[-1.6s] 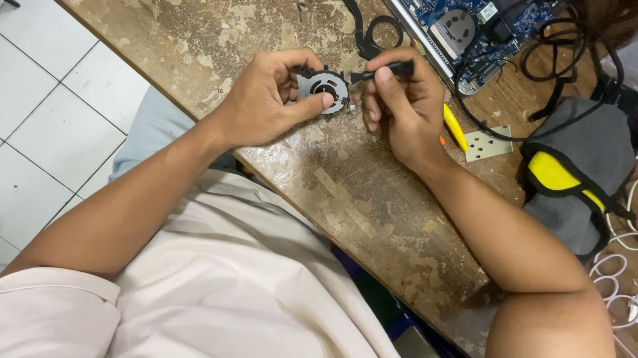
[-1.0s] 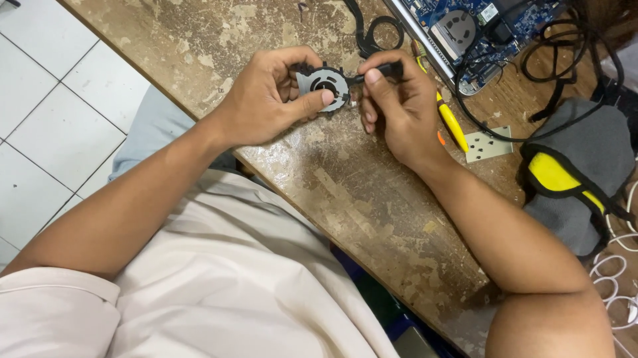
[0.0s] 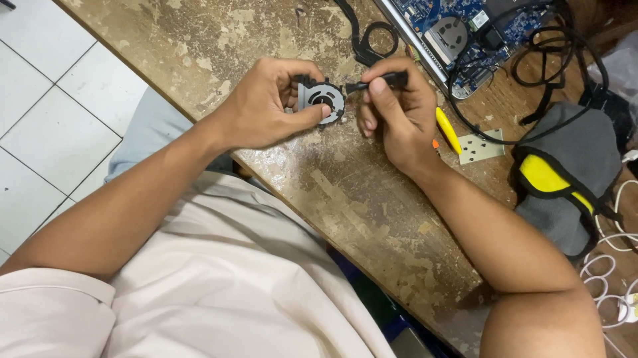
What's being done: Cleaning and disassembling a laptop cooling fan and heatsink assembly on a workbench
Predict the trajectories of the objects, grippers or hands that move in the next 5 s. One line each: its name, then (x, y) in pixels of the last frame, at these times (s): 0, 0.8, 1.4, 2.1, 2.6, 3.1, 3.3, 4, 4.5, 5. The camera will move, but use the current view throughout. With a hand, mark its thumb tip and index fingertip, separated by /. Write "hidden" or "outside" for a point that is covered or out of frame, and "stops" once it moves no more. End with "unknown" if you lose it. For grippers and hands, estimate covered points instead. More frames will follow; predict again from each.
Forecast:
small silver and black laptop cooling fan: (321, 102) (318, 97) (316, 102) (315, 107) (318, 121) (317, 120) (311, 102) (308, 84) (308, 84) (306, 77)
small black cleaning brush: (378, 82) (372, 86) (373, 80) (366, 87) (360, 96) stops
left hand: (328, 111)/(324, 108) (316, 112)/(321, 104) (312, 113)/(319, 111) (314, 114)/(321, 121) (318, 122)/(323, 135) (318, 125)/(321, 137) (314, 109)/(323, 112) (319, 88)/(316, 87) (320, 88)/(317, 88) (319, 83)/(313, 80)
right hand: (374, 84)/(365, 82) (370, 87)/(358, 82) (376, 79)/(363, 72) (365, 90)/(353, 86) (357, 98)/(344, 97) (359, 98)/(346, 95) (358, 98)/(345, 97) (356, 95)/(345, 95) (353, 103)/(338, 103) (359, 98)/(343, 95)

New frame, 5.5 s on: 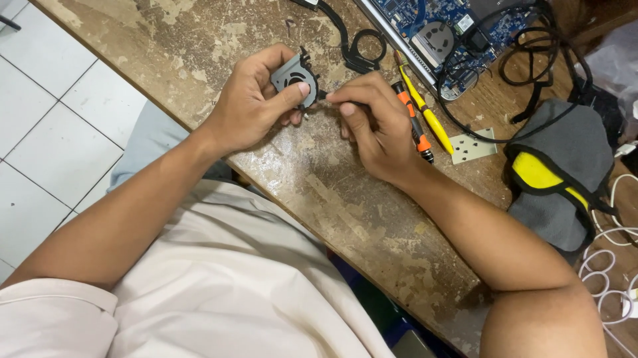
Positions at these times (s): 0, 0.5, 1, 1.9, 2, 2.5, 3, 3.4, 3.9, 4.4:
small silver and black laptop cooling fan: (295, 82) (293, 77) (295, 81) (306, 101) (304, 98) (302, 97) (305, 102) (305, 102) (303, 104) (309, 108)
small black cleaning brush: (346, 101) (338, 111) (344, 101) (355, 95) (356, 95) (349, 98) (351, 88) (350, 90) (351, 92) (352, 96)
left hand: (310, 87)/(304, 85) (305, 83)/(300, 82) (309, 87)/(307, 85) (317, 109)/(319, 107) (317, 107)/(316, 102) (316, 104)/(317, 100) (318, 111)/(318, 109) (318, 111)/(318, 109) (322, 107)/(317, 110) (324, 120)/(320, 117)
right hand: (347, 106)/(332, 98) (330, 111)/(319, 101) (343, 103)/(331, 93) (362, 100)/(345, 92) (364, 101)/(345, 93) (349, 102)/(334, 91) (354, 89)/(339, 81) (349, 92)/(338, 80) (350, 97)/(334, 89) (355, 98)/(340, 95)

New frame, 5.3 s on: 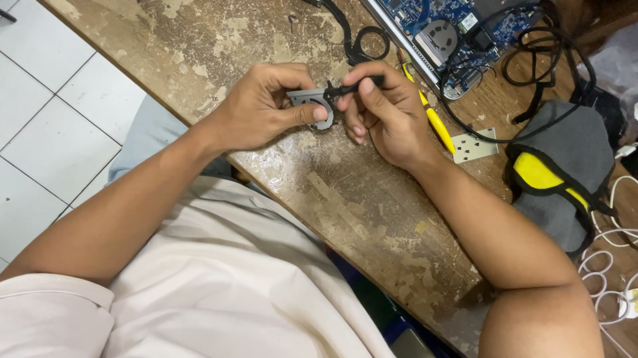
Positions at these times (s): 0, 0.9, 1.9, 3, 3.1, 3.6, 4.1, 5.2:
left hand: (325, 117)/(322, 114) (329, 121)/(317, 116) (329, 110)/(317, 112) (330, 126)/(318, 126) (331, 126)/(323, 123) (328, 119)/(318, 113) (326, 115)/(314, 114) (329, 116)/(313, 125)
right hand: (362, 86)/(346, 83) (358, 93)/(349, 102) (352, 92)/(343, 83) (344, 108)/(337, 100) (344, 107)/(338, 100) (345, 106)/(337, 100) (345, 107)/(337, 101) (352, 93)/(347, 89)

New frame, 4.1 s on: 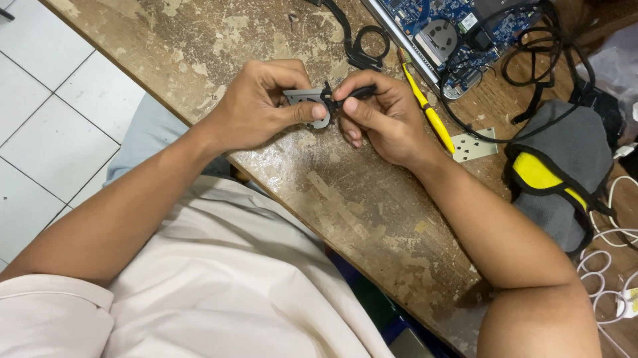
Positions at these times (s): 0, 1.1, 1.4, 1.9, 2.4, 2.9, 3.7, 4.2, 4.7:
small silver and black laptop cooling fan: (310, 104) (309, 110) (309, 121) (309, 122) (313, 125) (317, 132) (319, 125) (313, 116) (314, 115)
left hand: (326, 115)/(314, 113) (330, 116)/(313, 124) (334, 120)/(319, 132) (331, 123)/(316, 135) (334, 129)/(314, 137) (338, 140)/(321, 136) (336, 131)/(320, 131) (329, 128)/(321, 122) (333, 135)/(327, 120)
right hand: (345, 106)/(338, 101) (353, 92)/(347, 89) (343, 89)/(343, 84) (343, 95)/(342, 88) (336, 104)/(334, 96) (337, 100)/(333, 92) (347, 104)/(338, 109) (335, 110)/(331, 112) (352, 104)/(352, 105)

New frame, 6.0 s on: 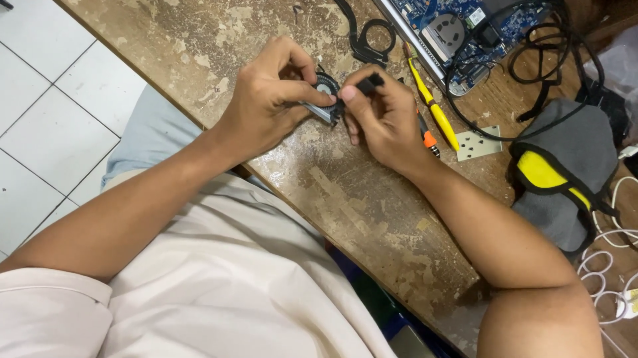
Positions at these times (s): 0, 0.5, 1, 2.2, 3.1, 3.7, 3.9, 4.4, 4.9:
small silver and black laptop cooling fan: (322, 96) (320, 89) (322, 98) (320, 122) (323, 121) (322, 121) (323, 122) (324, 123) (319, 125)
small black cleaning brush: (361, 89) (365, 95) (363, 88) (345, 104) (338, 104) (336, 107) (336, 111) (335, 117) (330, 127)
left hand: (327, 95)/(330, 98) (324, 87)/(328, 91) (329, 100)/(326, 94) (310, 151)/(327, 95) (329, 153)/(326, 100) (329, 151)/(321, 105) (330, 153)/(324, 105) stops
right hand: (345, 94)/(342, 103) (352, 97)/(344, 102) (348, 91)/(342, 96) (338, 99)/(331, 107) (329, 109)/(322, 102) (326, 112)/(318, 103) (322, 114)/(313, 104) (320, 117)/(310, 103) (315, 129)/(308, 121)

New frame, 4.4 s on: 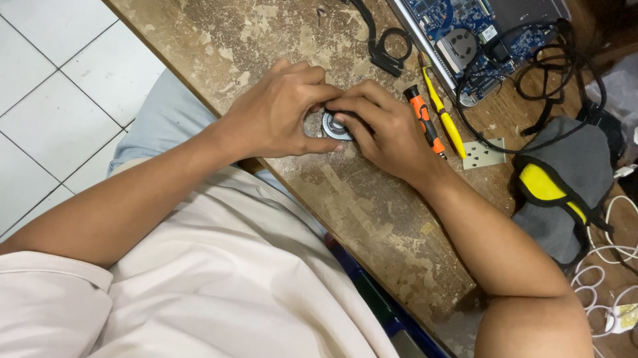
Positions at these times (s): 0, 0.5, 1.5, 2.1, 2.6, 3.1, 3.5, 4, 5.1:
small silver and black laptop cooling fan: (338, 123) (334, 125) (331, 115) (331, 111) (332, 108) (332, 125) (337, 121) stops
small black cleaning brush: (352, 117) (346, 126) (342, 128) (355, 113) (344, 124) (335, 121) (338, 111) (347, 105) (365, 108)
left hand: (342, 150)/(337, 109) (343, 151)/(342, 108) (337, 145)/(339, 99) (336, 141)/(332, 93) (339, 142)/(336, 93) (346, 149)/(335, 113) (343, 150)/(335, 104) (343, 151)/(336, 101) (344, 149)/(345, 98)
right hand: (337, 116)/(329, 102) (331, 128)/(325, 119) (338, 130)/(335, 125) (345, 118)/(338, 111) (330, 129)/(323, 118) (328, 119)/(324, 108) (333, 111)/(327, 100) (339, 107)/(332, 96) (355, 99)/(353, 93)

